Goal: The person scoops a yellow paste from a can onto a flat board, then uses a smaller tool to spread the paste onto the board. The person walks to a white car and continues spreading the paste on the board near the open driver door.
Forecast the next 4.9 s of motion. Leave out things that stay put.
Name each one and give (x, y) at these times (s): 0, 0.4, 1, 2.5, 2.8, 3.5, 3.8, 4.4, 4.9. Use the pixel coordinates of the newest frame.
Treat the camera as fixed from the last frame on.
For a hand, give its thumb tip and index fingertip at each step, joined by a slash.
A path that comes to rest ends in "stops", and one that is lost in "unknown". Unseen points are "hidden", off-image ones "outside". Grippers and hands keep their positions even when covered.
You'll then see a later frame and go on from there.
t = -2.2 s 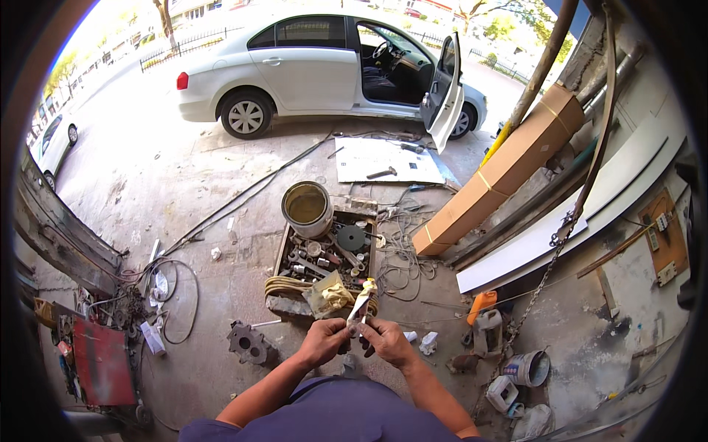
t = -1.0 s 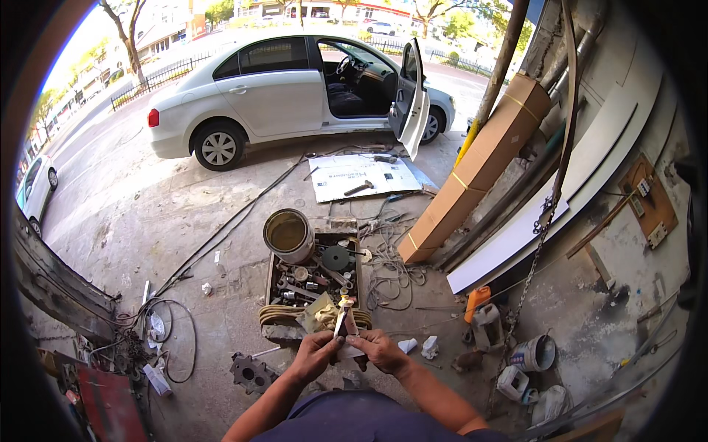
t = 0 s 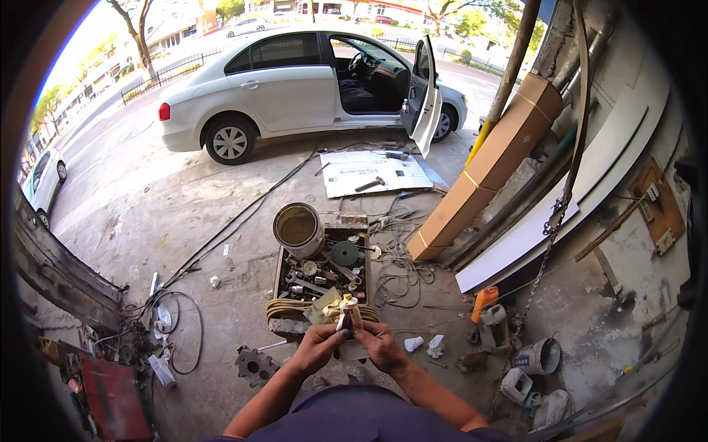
white and purple hardener tube: (347, 323) (344, 327) (347, 342) (340, 355) (335, 351) (332, 338) stops
left hand: (344, 331)/(352, 337) (343, 331)/(350, 334) (344, 336)/(349, 336) (339, 343)/(341, 342) (334, 336)/(332, 337) (328, 328)/(329, 320) (327, 325)/(325, 324) stops
right hand: (354, 330)/(342, 330) (353, 332)/(346, 335) (354, 329)/(349, 336) (349, 340)/(348, 331) (343, 333)/(342, 325) (337, 330)/(337, 326) (336, 327)/(338, 328) stops

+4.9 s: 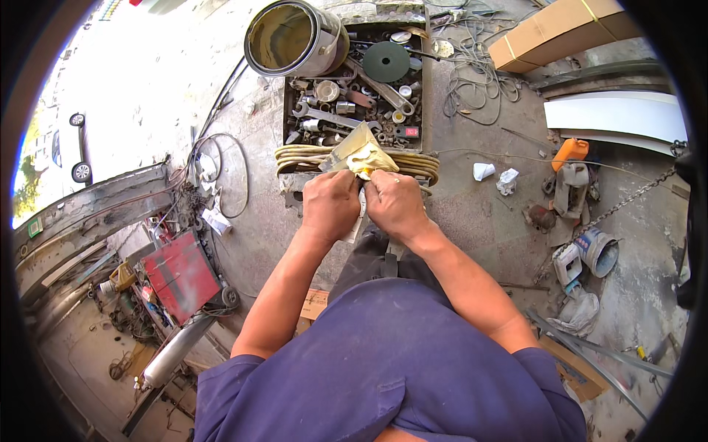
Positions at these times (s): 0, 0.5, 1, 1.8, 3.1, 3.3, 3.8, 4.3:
white and purple hardener tube: (361, 208) (360, 219) (441, 137) hidden (517, 141) stops
flat mixing board with yellow paste: (361, 152) (361, 152) (361, 152) (357, 160) (198, 274) (212, 283) (208, 272) (188, 243)
small metal putty scraper: hidden hidden (407, 180) (379, 136) (298, 228) (292, 255) (274, 233) (248, 217)
left hand: (356, 180)/(349, 189) (356, 183)/(351, 187) (330, 171)/(314, 157) (342, 180)/(345, 178) (211, 291)/(208, 275) (221, 301)/(216, 283) (216, 291)/(213, 272) (194, 260)/(192, 244)
right hand: (368, 183)/(375, 188) (371, 190)/(378, 195) (464, 119)/(472, 112) (371, 120)/(374, 121) (280, 186)/(280, 208) (253, 213)/(261, 239) (243, 197)/(255, 215) (218, 195)/(223, 209)

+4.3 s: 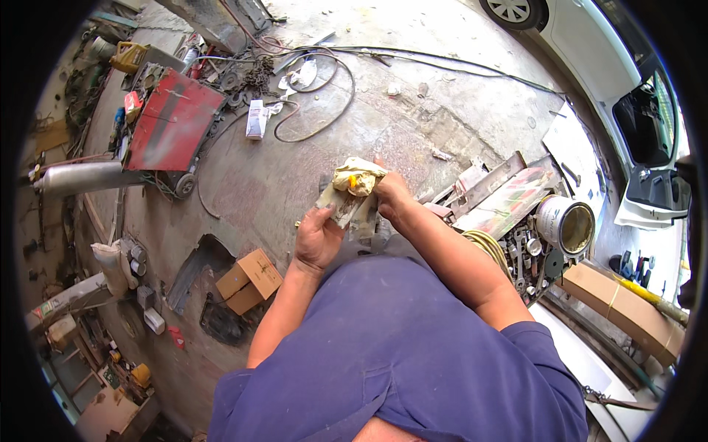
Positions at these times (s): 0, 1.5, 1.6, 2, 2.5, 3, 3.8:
flat mixing board with yellow paste: (351, 190) outside outside outside outside (581, 31) (620, 58)
small metal putty scraper: (375, 210) outside (487, 1) (521, 5) (543, 1) (611, 36) (623, 60)
left hand: (329, 206)/(342, 188) outside outside outside outside (572, 10)/(579, 23) (617, 43)/(617, 53)
right hand: (374, 161)/(358, 172) (474, 9)/outside (481, 12)/outside (530, 22)/(530, 7) (549, 14)/(551, 3) (607, 39)/(612, 35) (625, 69)/(628, 64)

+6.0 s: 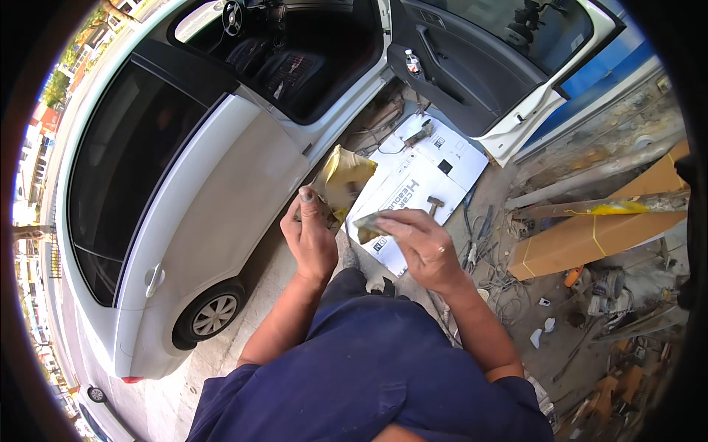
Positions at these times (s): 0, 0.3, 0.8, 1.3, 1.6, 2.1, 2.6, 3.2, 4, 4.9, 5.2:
flat mixing board with yellow paste: (342, 182) (349, 163) (319, 137) (340, 121) (361, 108) (379, 77) (385, 55) (366, 57) (354, 29) (349, 39) (343, 36)
small metal putty scraper: (371, 227) (386, 152) (362, 135) (390, 87) (397, 86) (403, 81) (390, 71) (395, 42) (388, 29) (376, 23) (365, 20)
left hand: (302, 193)/(329, 191) (303, 151)/(329, 158) (282, 127)/(308, 125) (302, 113)/(323, 113) (321, 96)/(345, 98) (349, 69)/(366, 75) (372, 51)/(377, 59) (337, 49)/(353, 55) (335, 24)/(343, 35) (322, 31)/(341, 36) (319, 31)/(337, 37)
right hand: (398, 235)/(380, 220) (389, 159)/(381, 135) (381, 134)/(370, 123) (404, 94)/(391, 83) (402, 95)/(393, 77) (409, 101)/(392, 86) (406, 83)/(395, 66) (398, 46)/(389, 33) (391, 37)/(386, 26) (378, 27)/(373, 19) (371, 33)/(358, 21)

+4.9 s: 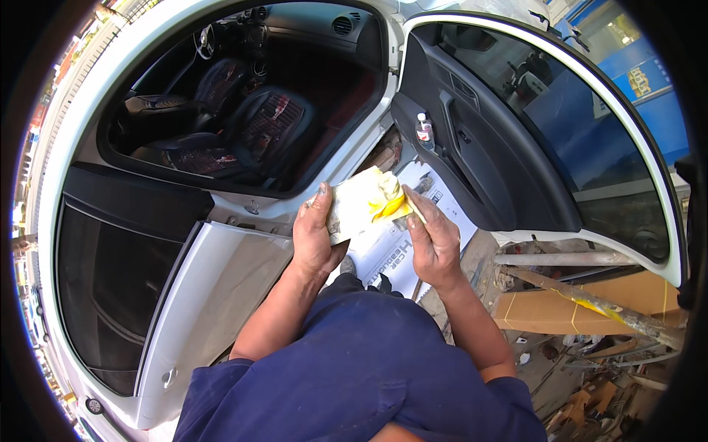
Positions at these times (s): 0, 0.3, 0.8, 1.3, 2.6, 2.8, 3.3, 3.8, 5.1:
flat mixing board with yellow paste: (364, 203) (354, 193) (346, 184) (354, 193) (378, 161) (404, 184) (417, 184) (459, 188) (401, 170)
small metal putty scraper: (412, 203) (394, 184) (360, 186) (416, 153) (403, 200) (466, 148) (469, 168) (475, 176) (423, 211)
left hand: (321, 183)/(350, 187) (316, 182)/(344, 187) (339, 192)/(342, 177) (308, 178)/(336, 183) (352, 164)/(364, 161) (360, 168)/(383, 171) (378, 170)/(401, 175) (449, 200)/(440, 182) (361, 160)/(386, 166)
right hand: (415, 214)/(408, 189) (400, 214)/(384, 196) (383, 207)/(370, 183) (438, 172)/(429, 145) (431, 204)/(421, 185) (484, 167)/(473, 142) (466, 197)/(464, 176) (486, 191)/(480, 173) (443, 223)/(435, 206)

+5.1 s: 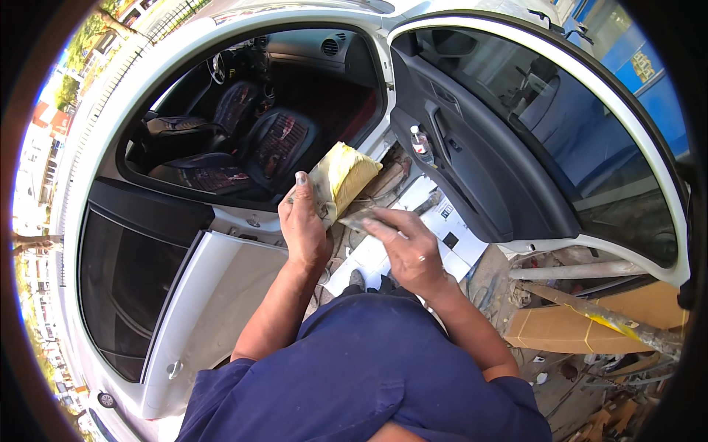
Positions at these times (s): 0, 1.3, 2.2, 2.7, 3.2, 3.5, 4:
flat mixing board with yellow paste: (343, 180) (342, 176) (348, 195) (333, 191) (343, 189) (336, 178) (336, 191)
small metal putty scraper: (363, 218) (360, 195) (406, 151) (365, 178) (389, 171) (342, 206) (382, 161)
left hand: (301, 173)/(331, 177) (300, 173)/(331, 176) (300, 178)/(333, 181) (294, 177)/(327, 180) (315, 200)/(326, 186) (316, 189)/(327, 176) (293, 180)/(321, 177)
right hand: (389, 230)/(371, 212) (369, 218)/(348, 201) (427, 175)/(419, 143) (374, 208)/(353, 188) (400, 185)/(392, 168) (363, 216)/(351, 197) (399, 184)/(388, 160)

